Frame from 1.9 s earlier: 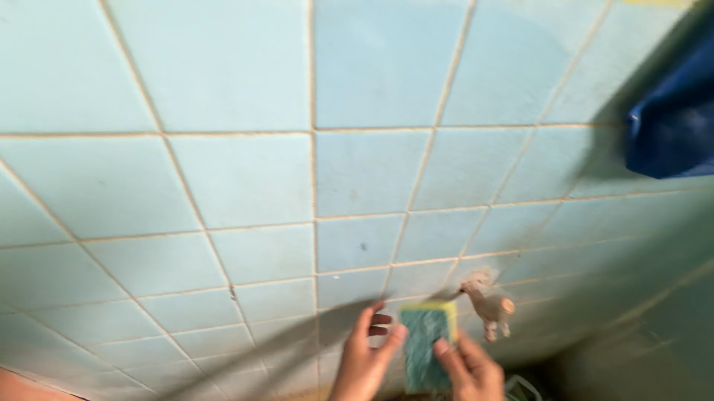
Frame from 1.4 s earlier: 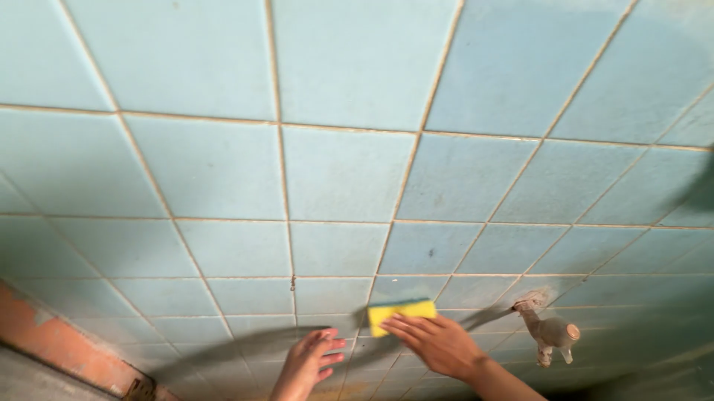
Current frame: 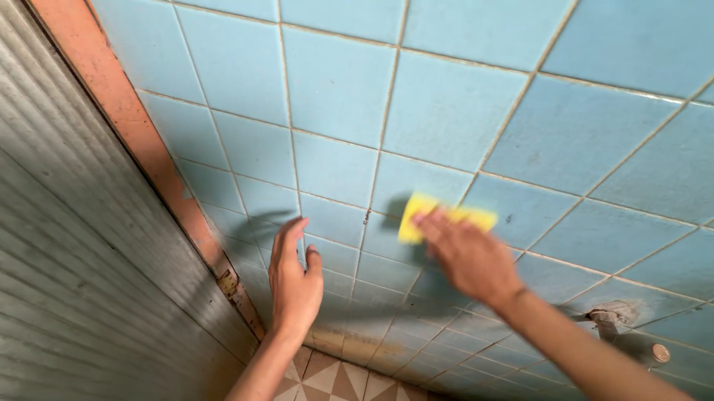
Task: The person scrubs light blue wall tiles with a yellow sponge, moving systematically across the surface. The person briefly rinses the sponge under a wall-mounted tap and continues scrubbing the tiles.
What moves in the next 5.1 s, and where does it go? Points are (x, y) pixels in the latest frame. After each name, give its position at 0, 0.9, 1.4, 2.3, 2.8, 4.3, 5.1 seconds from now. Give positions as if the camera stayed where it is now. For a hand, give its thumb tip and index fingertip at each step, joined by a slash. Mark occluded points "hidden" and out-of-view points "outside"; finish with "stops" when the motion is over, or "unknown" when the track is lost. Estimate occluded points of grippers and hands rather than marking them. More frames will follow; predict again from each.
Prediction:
yellow sponge with green scouring side: (444, 221) (322, 254) (314, 234) (360, 181) (452, 213) (510, 318) (603, 267)
left hand: (310, 248)/(305, 219) (249, 250)/(241, 219) (227, 251)/(218, 224) (187, 253)/(188, 231) (228, 249)/(229, 225) (422, 275)/(426, 233) (422, 286)/(430, 251)
right hand: (435, 250)/(424, 218) (323, 273)/(300, 247) (326, 255)/(296, 235) (342, 207)/(343, 181) (423, 239)/(430, 209) (481, 329)/(490, 304) (530, 285)/(584, 274)

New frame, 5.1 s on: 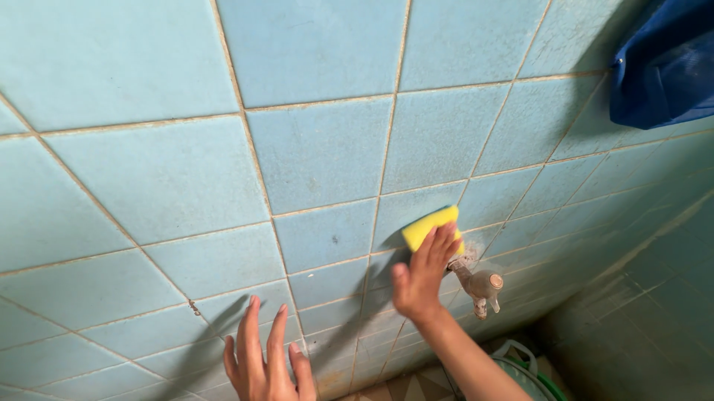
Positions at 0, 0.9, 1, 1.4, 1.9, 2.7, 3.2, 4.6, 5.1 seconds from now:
yellow sponge with green scouring side: (433, 232) (389, 276) (376, 242) (308, 312) (333, 307) (443, 218) (467, 242) (524, 218) (482, 269)
left hand: (291, 350)/(281, 311) (232, 363)/(206, 329) (212, 375)/(176, 342) outside outside/(126, 380) (339, 347)/(328, 311) (383, 311)/(370, 280) (419, 345)/(402, 316) (414, 346)/(397, 317)
right hand: (393, 275)/(423, 246) (373, 302)/(370, 277) (347, 282)/(352, 249) (306, 342)/(285, 313) (311, 334)/(305, 305) (400, 251)/(438, 222) (478, 264)/(453, 243) (505, 248)/(508, 228) (483, 294)/(467, 277)

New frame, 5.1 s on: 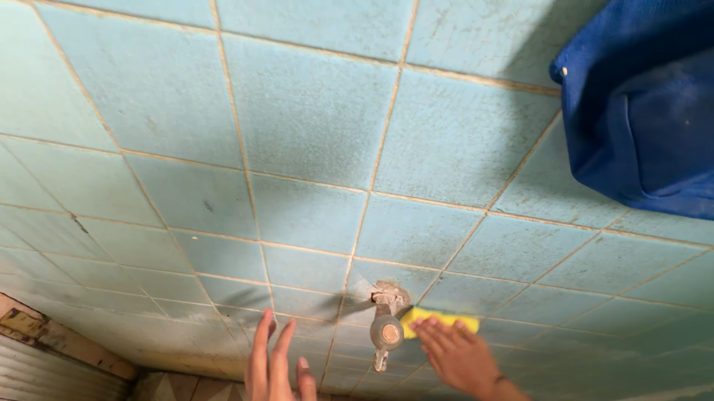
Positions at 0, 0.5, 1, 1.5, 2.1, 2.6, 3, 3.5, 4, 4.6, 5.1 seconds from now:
yellow sponge with green scouring side: (440, 323) (433, 338) (293, 272) (177, 244) (81, 243) (75, 228) (130, 285) (84, 286) (79, 290) (73, 297) (57, 306)
left hand: (298, 367)/(289, 327) (238, 386)/(224, 346) outside/(76, 366) outside outside outside outside outside (12, 352)/outside (17, 353)/outside (29, 340)/(6, 320)
right hand: (431, 351)/(419, 324) (408, 367)/(413, 351) (257, 301)/(270, 272) (151, 281)/(150, 251) (62, 282)/(60, 240) (65, 267)/(51, 230) (125, 309)/(110, 281) (77, 317)/(54, 287) (83, 321)/(54, 295) (67, 325)/(53, 293) (53, 329)/(44, 298)

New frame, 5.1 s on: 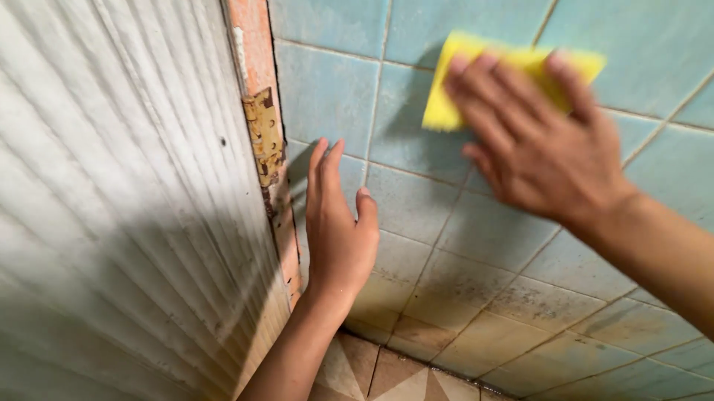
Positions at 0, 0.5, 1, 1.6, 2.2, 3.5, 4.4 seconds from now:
yellow sponge with green scouring side: (508, 81) (506, 147) (662, 79) outside outside outside outside
left hand: (358, 193)/(338, 143) (366, 170)/(344, 119) (381, 152)/(360, 99) (496, 145)/(490, 68) (590, 38)/outside (393, 11)/outside outside
right hand: (466, 147)/(454, 79) (478, 189)/(455, 140) (593, 132)/(611, 64) outside outside (479, 52)/outside (452, 60)/outside

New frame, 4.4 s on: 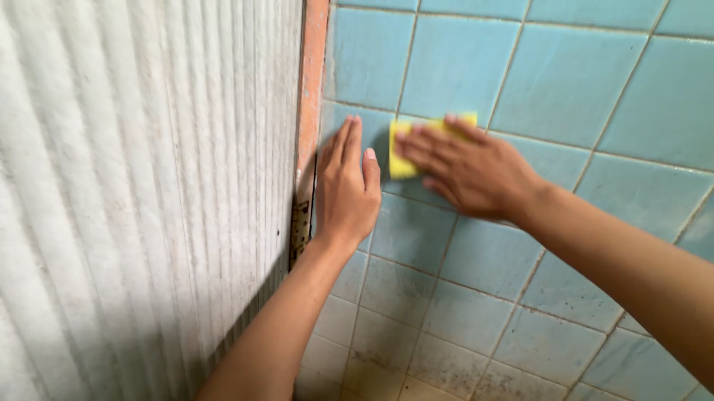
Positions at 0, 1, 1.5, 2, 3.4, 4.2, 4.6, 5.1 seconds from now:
yellow sponge with green scouring side: (430, 143) (361, 262) (379, 265) (421, 202) (568, 113) (564, 31) (544, 141) (570, 56)
left hand: (368, 152)/(354, 115) (340, 182)/(330, 150) (347, 225)/(338, 195) (356, 227)/(345, 198) (581, 154)/(602, 89) (568, 78)/(581, 21) (525, 179)/(562, 131) (564, 105)/(583, 38)
right hand: (416, 187)/(389, 141) (365, 289)/(342, 267) (375, 308)/(363, 281) (409, 242)/(402, 205) (631, 218)/(659, 167) (669, 196)/(686, 147) (669, 193)/(687, 142) (663, 199)/(679, 148)

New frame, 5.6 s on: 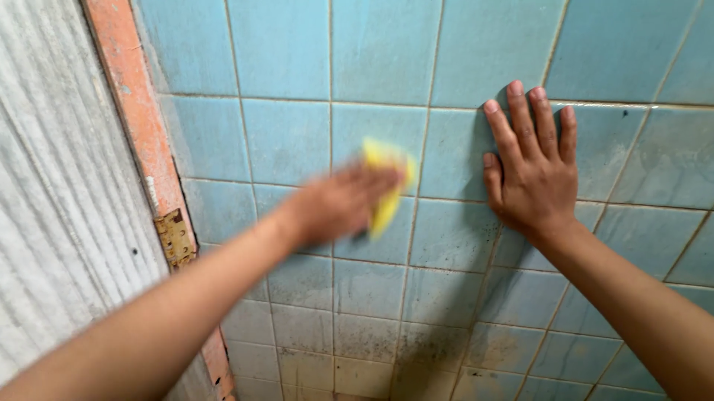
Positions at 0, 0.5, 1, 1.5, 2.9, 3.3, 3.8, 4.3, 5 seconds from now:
yellow sponge with green scouring side: (388, 184) (375, 219) (364, 246) (423, 137) outside outside (327, 84) (258, 197) (257, 173)
left hand: (367, 203)/(379, 183) (354, 232)/(384, 216) (354, 267)/(382, 236) (404, 175)/(435, 122) (533, 47)/outside outside (329, 121)/(336, 55) (286, 196)/(234, 175) (285, 184)/(239, 162)
right hand: (491, 153)/(491, 104) (495, 153)/(495, 104) (497, 150)/(500, 96) (504, 146)/(507, 95) (502, 145)/(509, 92) (507, 147)/(511, 95) (510, 140)/(514, 85) (507, 144)/(509, 92) (503, 144)/(505, 96)

